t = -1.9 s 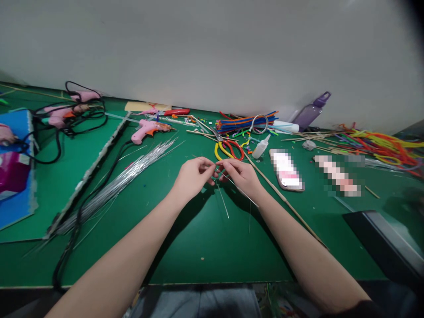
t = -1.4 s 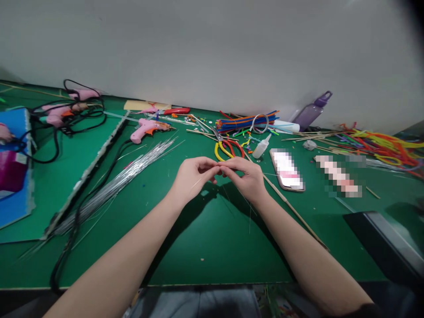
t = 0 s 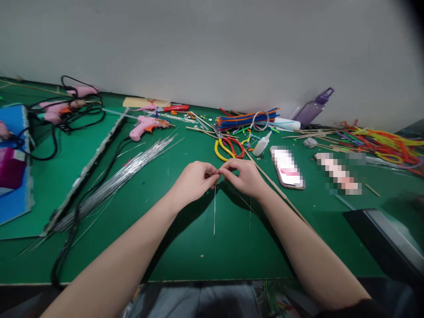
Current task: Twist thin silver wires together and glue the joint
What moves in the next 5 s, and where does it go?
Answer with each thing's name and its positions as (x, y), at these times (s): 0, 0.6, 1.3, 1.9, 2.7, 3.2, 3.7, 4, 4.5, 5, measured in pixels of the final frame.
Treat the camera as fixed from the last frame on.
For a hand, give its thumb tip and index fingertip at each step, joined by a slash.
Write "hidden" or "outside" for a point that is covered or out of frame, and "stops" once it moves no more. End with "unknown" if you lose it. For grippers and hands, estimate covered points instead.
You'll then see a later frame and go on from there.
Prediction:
thin silver wires twisted together: (218, 172) (212, 162) (219, 164) (219, 162) (219, 163) (210, 156) (217, 161) (219, 157) (217, 161) (210, 162)
left hand: (220, 176)/(219, 183) (217, 158)/(214, 160) (224, 163)/(221, 164) (221, 161)/(220, 161) (222, 162)/(220, 162) (213, 155)/(211, 157) (222, 162)/(221, 163) (220, 156)/(221, 158) (219, 163)/(222, 163) (210, 160)/(217, 161)
right hand: (220, 170)/(220, 176) (220, 166)/(218, 160) (223, 162)/(222, 165) (223, 165)/(218, 164) (223, 162)/(223, 165) (229, 159)/(221, 154) (220, 164)/(216, 160) (226, 160)/(220, 157) (217, 165)/(217, 161) (286, 153)/(287, 156)

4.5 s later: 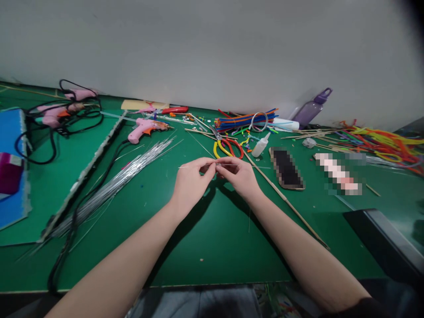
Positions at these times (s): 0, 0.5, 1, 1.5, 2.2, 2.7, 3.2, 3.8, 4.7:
thin silver wires twisted together: (216, 163) (209, 164) (205, 161) (212, 164) (218, 165) (217, 166) (218, 165) (218, 164) (218, 161)
left hand: (217, 165)/(221, 165) (209, 162)/(216, 163) (205, 160)/(209, 160) (212, 165)/(215, 164) (218, 166)/(216, 170) (217, 167)/(214, 173) (219, 166)/(217, 171) (218, 164)/(217, 169) (215, 159)/(216, 156)
right hand: (216, 168)/(215, 163) (285, 154)/(286, 157) (263, 152)/(257, 145) (215, 168)/(209, 164) (218, 166)/(217, 167) (215, 168)/(215, 170) (217, 165)/(217, 168) (219, 164)/(216, 167) (226, 161)/(222, 163)

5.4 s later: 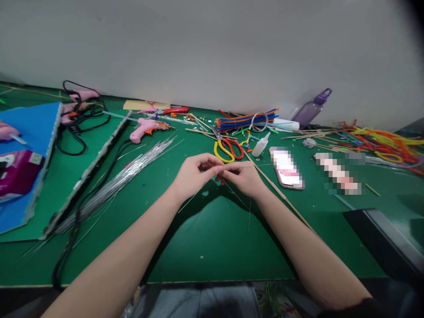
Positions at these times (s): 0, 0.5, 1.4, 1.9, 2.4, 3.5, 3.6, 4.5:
left hand: (225, 168)/(224, 168) (224, 166)/(221, 166) (230, 172)/(223, 177) (230, 176)/(226, 179) (232, 178)/(226, 180) (224, 167)/(220, 166) (224, 166)/(219, 165) (217, 161)/(217, 164)
right hand: (218, 172)/(216, 178) (217, 174)/(215, 178) (222, 162)/(223, 167) (223, 162)/(223, 168) (223, 162)/(224, 169) (214, 175)/(219, 180) (214, 174)/(218, 179) (222, 162)/(222, 167)

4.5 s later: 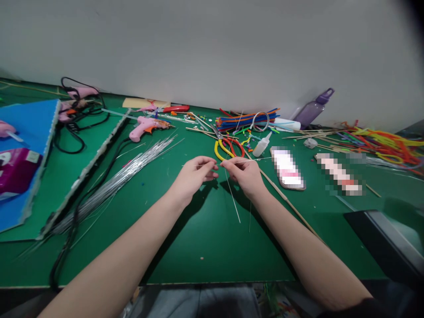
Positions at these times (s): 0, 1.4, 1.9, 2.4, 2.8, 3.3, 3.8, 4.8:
thin silver wires twisted together: (223, 164) (219, 164) (219, 163) (221, 161) (218, 157) (213, 155) (215, 156) (213, 162)
left hand: (218, 161)/(218, 164) (222, 161)/(223, 175) (219, 165)/(218, 179) (221, 162)/(222, 168) (217, 156)/(220, 158) (214, 155)/(218, 150) (215, 153)/(216, 150) (215, 156)/(213, 155)
right hand: (223, 163)/(222, 167) (220, 165)/(217, 170) (222, 162)/(219, 165) (225, 161)/(221, 164) (226, 163)/(222, 159) (214, 176)/(211, 175) (213, 181)/(207, 184) (212, 181)/(208, 181)

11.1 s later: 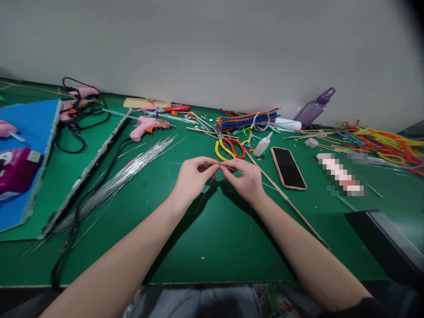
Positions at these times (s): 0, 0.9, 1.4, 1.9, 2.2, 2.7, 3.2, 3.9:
right hand: (223, 169)/(219, 167) (226, 168)/(222, 168) (225, 169)/(221, 169) (222, 168)/(218, 166) (223, 168)/(219, 167) (223, 168)/(220, 168) (223, 169)/(223, 167) (222, 166)/(231, 164)

